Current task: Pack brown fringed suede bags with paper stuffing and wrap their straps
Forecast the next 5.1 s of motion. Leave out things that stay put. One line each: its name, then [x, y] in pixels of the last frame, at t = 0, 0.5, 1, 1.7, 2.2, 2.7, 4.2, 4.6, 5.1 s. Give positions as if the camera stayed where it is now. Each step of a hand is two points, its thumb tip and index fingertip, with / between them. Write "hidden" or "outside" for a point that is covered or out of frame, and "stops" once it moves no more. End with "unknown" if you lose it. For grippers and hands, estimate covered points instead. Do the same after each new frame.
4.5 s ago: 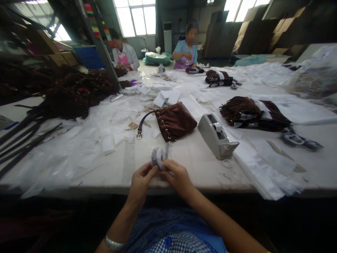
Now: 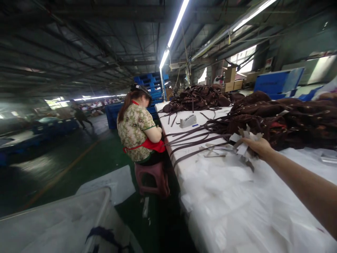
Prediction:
bunch of cardboard strips: [246, 143] [308, 145] outside stops
right hand: [241, 136]/[237, 137] [303, 140]/[303, 144] outside outside unknown

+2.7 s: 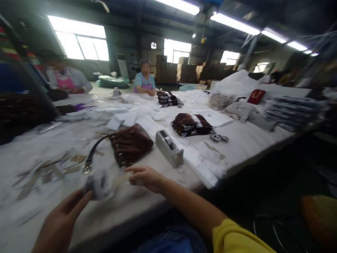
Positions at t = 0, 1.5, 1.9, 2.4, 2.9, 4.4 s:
coiled strap in clear plastic: [99, 184] [109, 183] [110, 178] [111, 179] [107, 180] [107, 182]
single cardboard strip: [121, 180] [104, 179] [105, 173] [103, 177] [104, 177] [106, 180]
left hand: [93, 193]/[91, 188] [108, 186]/[107, 179] [108, 181]/[108, 173] [107, 182]/[95, 173] [103, 181]/[100, 176] [102, 186]/[104, 183]
right hand: [130, 178]/[127, 171] [110, 183]/[105, 185] [113, 178]/[107, 176] [113, 178]/[107, 176] [118, 168]/[114, 170] [105, 186]/[110, 184]

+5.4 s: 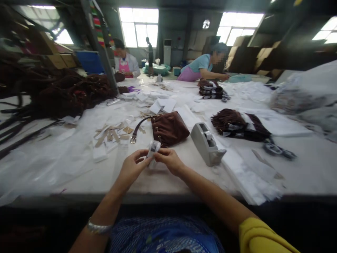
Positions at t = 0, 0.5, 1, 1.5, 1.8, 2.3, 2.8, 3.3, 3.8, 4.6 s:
coiled strap in clear plastic: [153, 151] [154, 155] [154, 155] [152, 156] [151, 155] [149, 154] [149, 153] [146, 156] [144, 155] [160, 180]
single cardboard strip: [154, 147] [155, 150] [154, 151] [151, 151] [153, 150] [153, 152] [152, 152] [152, 154] [151, 154] [159, 189]
left hand: [152, 157]/[151, 152] [153, 160]/[150, 155] [153, 162]/[149, 156] [152, 160]/[149, 154] [153, 160]/[151, 155] [153, 161]/[152, 157] [152, 161]/[151, 156] [152, 164]/[153, 158] [152, 164]/[150, 157] [136, 136]/[133, 133]
right hand: [153, 154]/[151, 153] [216, 141]/[215, 142] [230, 144]/[227, 145] [217, 160]/[217, 163] [164, 160]/[165, 163] [157, 159]/[155, 162] [159, 159]/[155, 161] [159, 160]/[158, 153] [156, 160]/[156, 152] [162, 143]/[163, 143]

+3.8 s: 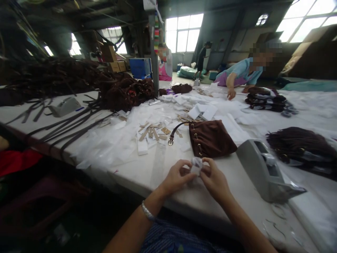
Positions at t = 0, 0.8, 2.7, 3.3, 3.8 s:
brown suede bag with buckle strap: [211, 138] [215, 137] [210, 136] [216, 140] [217, 144]
coiled strap in clear plastic: [196, 167] [222, 207] stops
single cardboard strip: [196, 164] [207, 211] stops
small clear plastic sleeve: hidden hidden hidden [126, 137] [155, 150]
left hand: [196, 176]/[192, 167] [175, 139]/[173, 136] unknown
right hand: [200, 172]/[200, 163] [204, 153]/[204, 154] [162, 163]/[160, 167] [163, 160]/[160, 162] [163, 160]/[159, 161]

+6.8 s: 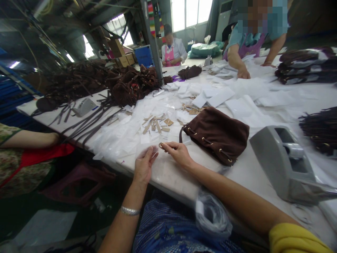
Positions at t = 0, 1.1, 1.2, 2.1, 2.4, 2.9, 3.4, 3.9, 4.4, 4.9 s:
small clear plastic sleeve: [147, 150] [147, 151] [146, 151] [147, 152] [144, 158] [143, 150] [151, 148] [152, 147] stops
left hand: [153, 148]/[152, 147] [154, 146]/[153, 146] [153, 146]/[152, 146] [155, 148]/[152, 145] [157, 156]/[150, 145] [151, 149]/[148, 145] [160, 149]/[157, 144] [156, 145]/[159, 145] [152, 144]/[156, 146] [156, 144]/[159, 146]
right hand: [162, 145]/[160, 146] [160, 150]/[158, 148] [161, 149]/[159, 148] [161, 150]/[159, 148] [160, 155]/[157, 148] [162, 152]/[159, 146] [162, 150]/[161, 147] [165, 147]/[166, 147] stops

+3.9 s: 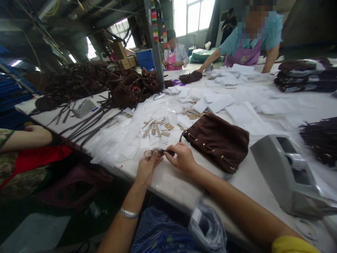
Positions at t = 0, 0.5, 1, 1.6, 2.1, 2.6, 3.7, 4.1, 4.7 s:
small clear plastic sleeve: [152, 153] [153, 152] [153, 153] [152, 151] [146, 147] [159, 146] [177, 141] [158, 151] [148, 158]
left hand: [156, 151]/[158, 150] [151, 149]/[156, 151] [156, 150]/[159, 152] [161, 152]/[159, 149] [157, 147]/[153, 148] [172, 155]/[170, 153] [181, 142]/[179, 137] [151, 160]/[150, 153] [143, 166]/[142, 154]
right hand: [165, 153]/[166, 153] [165, 154]/[167, 156] [166, 153]/[168, 155] [165, 154]/[164, 153] [170, 148]/[168, 146] [173, 149]/[166, 144] [180, 143]/[177, 141] [181, 141]/[177, 140] [164, 152]/[160, 150]

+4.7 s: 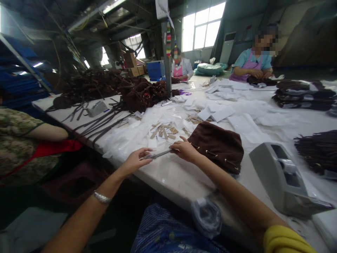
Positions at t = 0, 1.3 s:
brown suede bag with buckle strap: [217, 145] [209, 147]
small clear plastic sleeve: [157, 155] [148, 153]
left hand: [153, 160]/[152, 150] [142, 154]/[142, 150]
right hand: [170, 151]/[167, 149] [151, 158]/[150, 154]

